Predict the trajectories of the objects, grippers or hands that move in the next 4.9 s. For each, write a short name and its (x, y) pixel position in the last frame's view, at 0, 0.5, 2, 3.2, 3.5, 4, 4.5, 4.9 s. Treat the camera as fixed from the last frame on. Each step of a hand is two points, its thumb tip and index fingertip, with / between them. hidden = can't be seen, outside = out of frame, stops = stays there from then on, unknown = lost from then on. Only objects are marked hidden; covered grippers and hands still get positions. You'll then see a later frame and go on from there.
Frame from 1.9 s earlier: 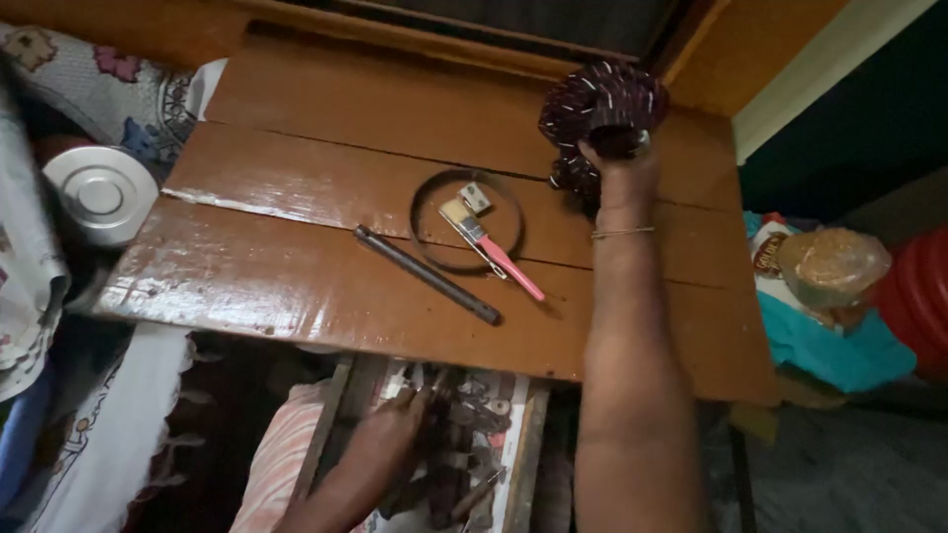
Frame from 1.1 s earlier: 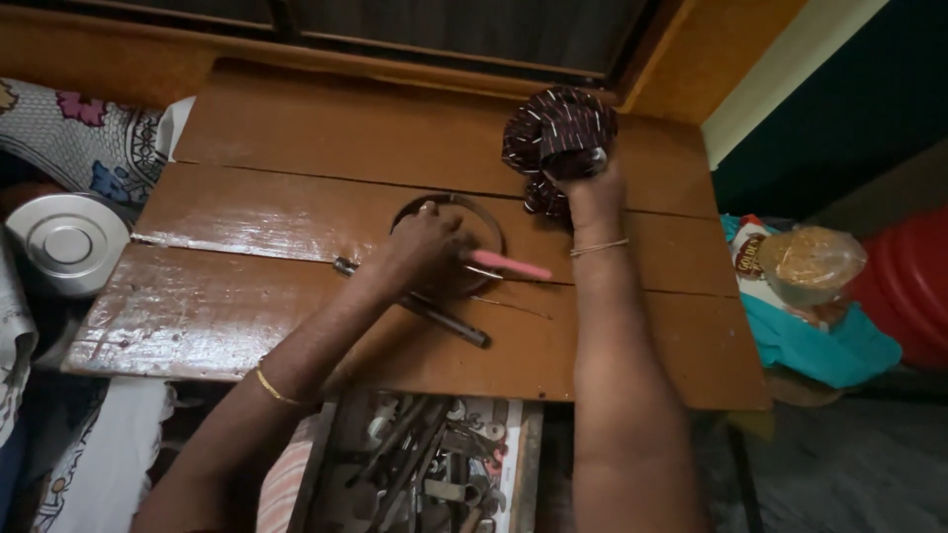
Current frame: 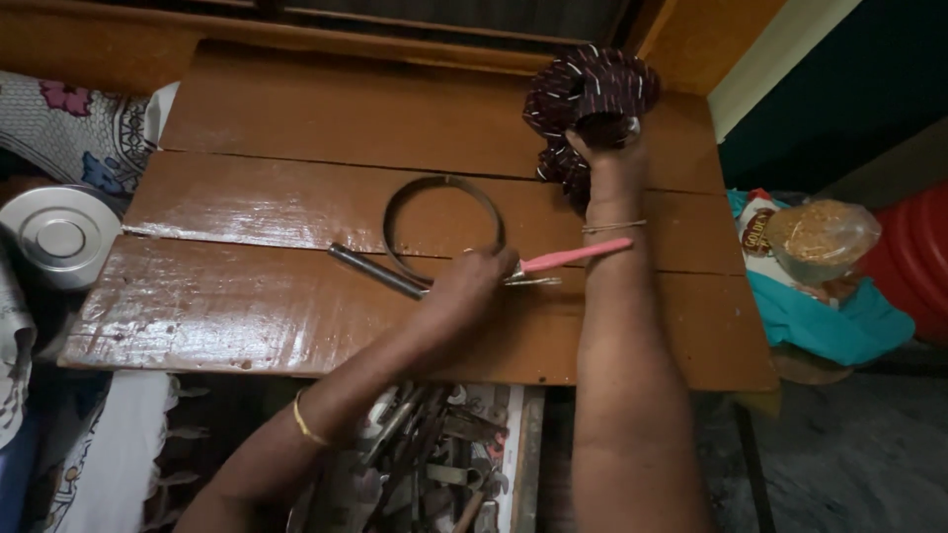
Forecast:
maroon patterned cloth: (588, 107) (602, 104) (584, 115) (583, 105) (584, 106) (466, 205) (547, 118) (520, 168)
pink-handled paintbrush: (545, 262) (551, 253) (306, 203) (525, 293) (511, 289) (429, 107) (456, 115) (402, 91)
dark metal rod: (403, 284) (403, 284) (415, 298) (502, 300) (493, 283) (446, 137) (488, 194) (449, 163)
small white rectangular block: hidden (501, 313) (498, 314) hidden hidden (464, 134) (457, 125) (451, 118)
left hand: (503, 274)/(509, 262) (507, 292)/(510, 276) (346, 218)/(356, 213) (512, 312)/(503, 291) (493, 305)/(495, 284) (453, 123)/(465, 144) (480, 137)/(493, 159) (434, 108)/(461, 141)
right hand: (572, 136)/(599, 106) (580, 130)/(621, 101) (570, 138)/(595, 108) (578, 135)/(603, 100) (576, 134)/(600, 102) (504, 156)/(480, 161) (584, 114)/(577, 96) (563, 128)/(537, 126)

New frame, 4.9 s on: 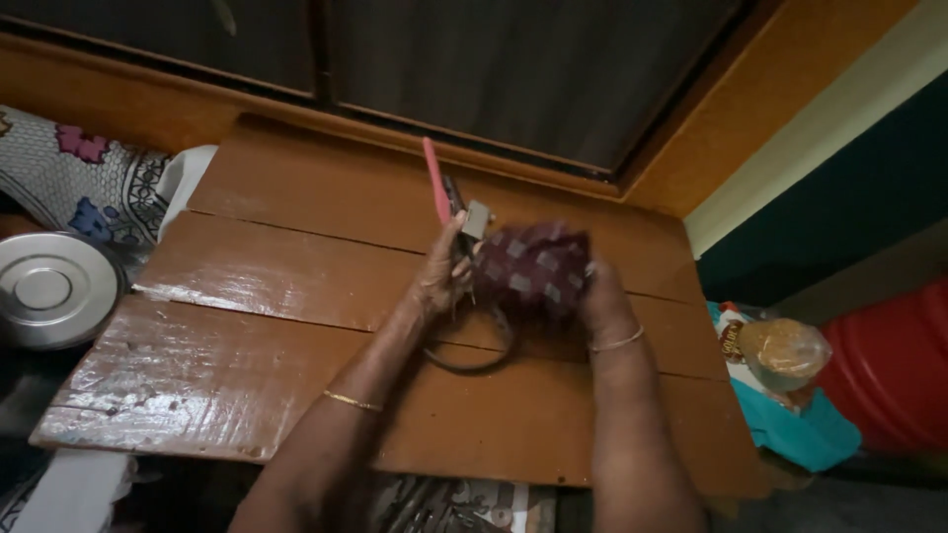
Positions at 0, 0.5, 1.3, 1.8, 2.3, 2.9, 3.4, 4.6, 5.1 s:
maroon patterned cloth: (533, 269) (563, 244) (565, 229) (562, 235) (559, 233) (508, 259) (550, 240) (507, 250) (498, 234)
dark metal ring: (467, 323) (467, 323) (467, 323) (467, 323) (467, 323) (468, 241) (503, 234) outside outside
pink-handled paintbrush: (440, 197) (473, 212) outside outside (420, 531) stops
dark metal rod: (471, 259) (497, 281) hidden hidden outside hidden hidden hidden hidden
small white rectangular block: (476, 221) (504, 248) hidden hidden hidden hidden hidden hidden hidden
left hand: (464, 212)/(481, 241) (493, 234)/(511, 251) outside outside (468, 393)/(468, 349) (492, 271)/(483, 253) (483, 253)/(484, 269) (480, 481)/(497, 439) (520, 270)/(533, 230)
right hand: (574, 241)/(549, 235) (588, 223)/(562, 204) (564, 246)/(583, 222) (559, 248)/(581, 222) (552, 249)/(571, 223) (526, 257)/(531, 244) (550, 261)/(567, 230) (518, 267)/(523, 238) (592, 230)/(589, 224)

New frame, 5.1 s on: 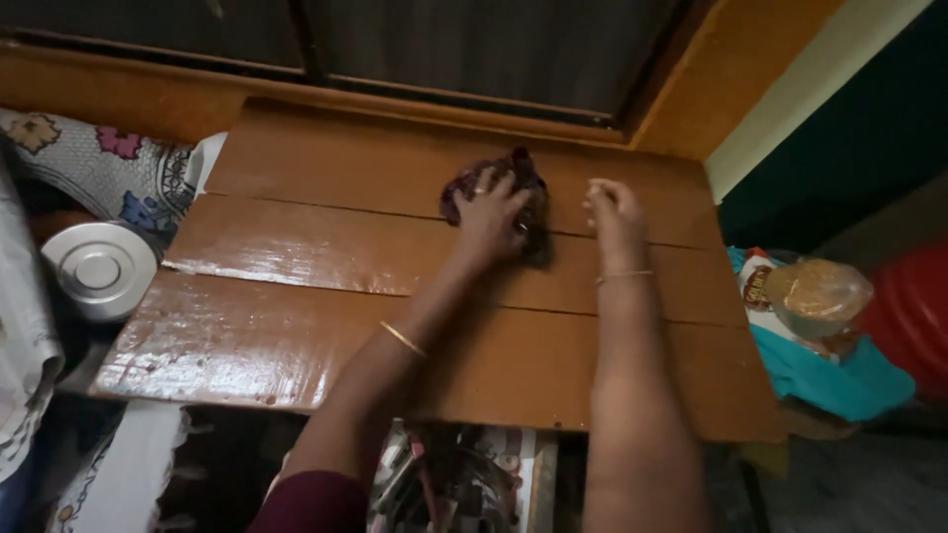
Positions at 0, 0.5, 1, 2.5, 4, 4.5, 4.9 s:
maroon patterned cloth: (496, 200) (231, 164) (543, 318) (364, 265) (427, 361) (712, 389) (349, 378)
left hand: (522, 236)/(532, 193) (270, 199)/(259, 159) (560, 378)/(580, 335) (302, 333)/(310, 292) (248, 286)/(262, 274) (263, 300)/(274, 294) (258, 305)/(275, 302)
right hand: (594, 188)/(591, 182) (577, 200)/(574, 195) (570, 203)/(566, 197) (337, 322)/(343, 278) (409, 418)/(412, 385) (662, 415)/(687, 394) (327, 442)/(331, 405)

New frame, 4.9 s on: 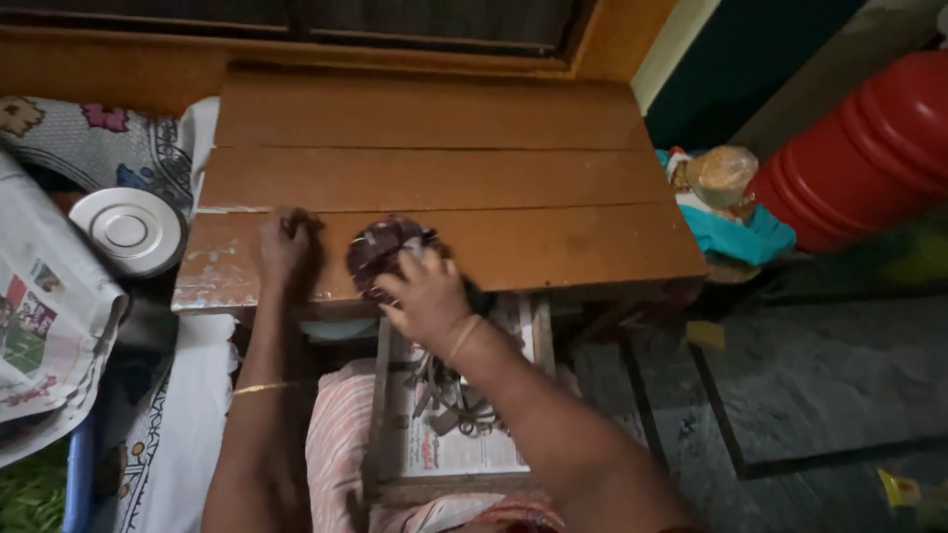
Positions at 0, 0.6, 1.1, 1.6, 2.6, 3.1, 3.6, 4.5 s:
maroon patterned cloth: (394, 258) (549, 130) (389, 91) (308, 176) (469, 212) (426, 244) (563, 209) (371, 174)
left hand: (300, 225)/(312, 223) (269, 208)/(280, 203) (281, 202)/(288, 194) (240, 203)/(221, 189) (269, 222)/(260, 217) (271, 229)/(266, 221) stops
right hand: (385, 306)/(384, 279) (525, 154)/(539, 133) (365, 125)/(373, 100) (322, 220)/(304, 190) (453, 255)/(453, 229) (424, 290)/(421, 263) (560, 218)/(584, 186) (365, 223)/(347, 161)

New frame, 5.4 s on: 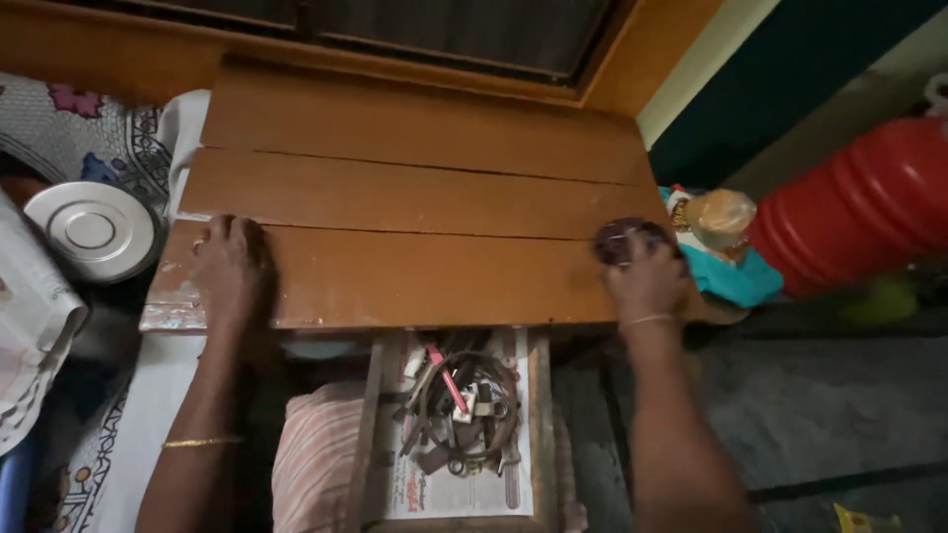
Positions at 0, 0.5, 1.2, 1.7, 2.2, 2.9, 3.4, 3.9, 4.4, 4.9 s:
maroon patterned cloth: (631, 246) (359, 270) (412, 111) (217, 193) (447, 206) (534, 247) (280, 277) (353, 437) (518, 515) (542, 365)
left hand: (259, 235)/(252, 229) (256, 236)/(247, 226) (251, 235)/(248, 229) (214, 231)/(178, 216) (240, 251)/(224, 238) (231, 255)/(219, 240) (217, 260)/(192, 237) (227, 268)/(226, 261) (228, 251)/(213, 243) (226, 257)/(209, 241)
right hand: (613, 271)/(634, 231) (354, 314)/(337, 257) (391, 138)/(402, 90) (212, 229)/(176, 187) (440, 252)/(439, 196) (516, 283)/(532, 239) (280, 332)/(252, 280) (387, 466)/(333, 460) outside/(512, 516) (553, 384)/(554, 351)

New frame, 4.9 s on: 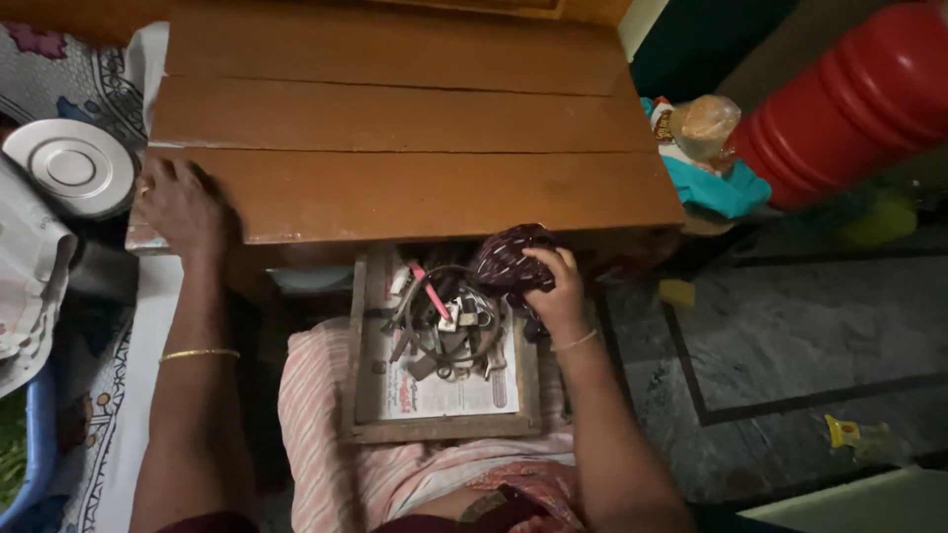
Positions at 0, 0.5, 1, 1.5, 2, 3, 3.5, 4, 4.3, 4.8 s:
maroon patterned cloth: (517, 266) (577, 307) (542, 264) (617, 220) (314, 198) (559, 168) (385, 116) (553, 29) (605, 92) (464, 133)
left hand: (200, 185)/(181, 168) (204, 186)/(185, 176) (207, 184)/(186, 166) (207, 180)/(181, 156) (204, 183)/(189, 178) (228, 180)/(210, 157) (336, 119)/(340, 106) (333, 73)/(344, 79) (339, 82)/(344, 86) (523, 197)/(506, 135)
right hand: (528, 285)/(527, 251) (588, 330)/(598, 292) (534, 274)/(550, 258) (603, 243)/(623, 214) (322, 249)/(306, 197) (559, 203)/(572, 165) (397, 155)/(375, 108) (543, 46)/(558, 25) (597, 102)/(615, 87) (476, 150)/(488, 110)

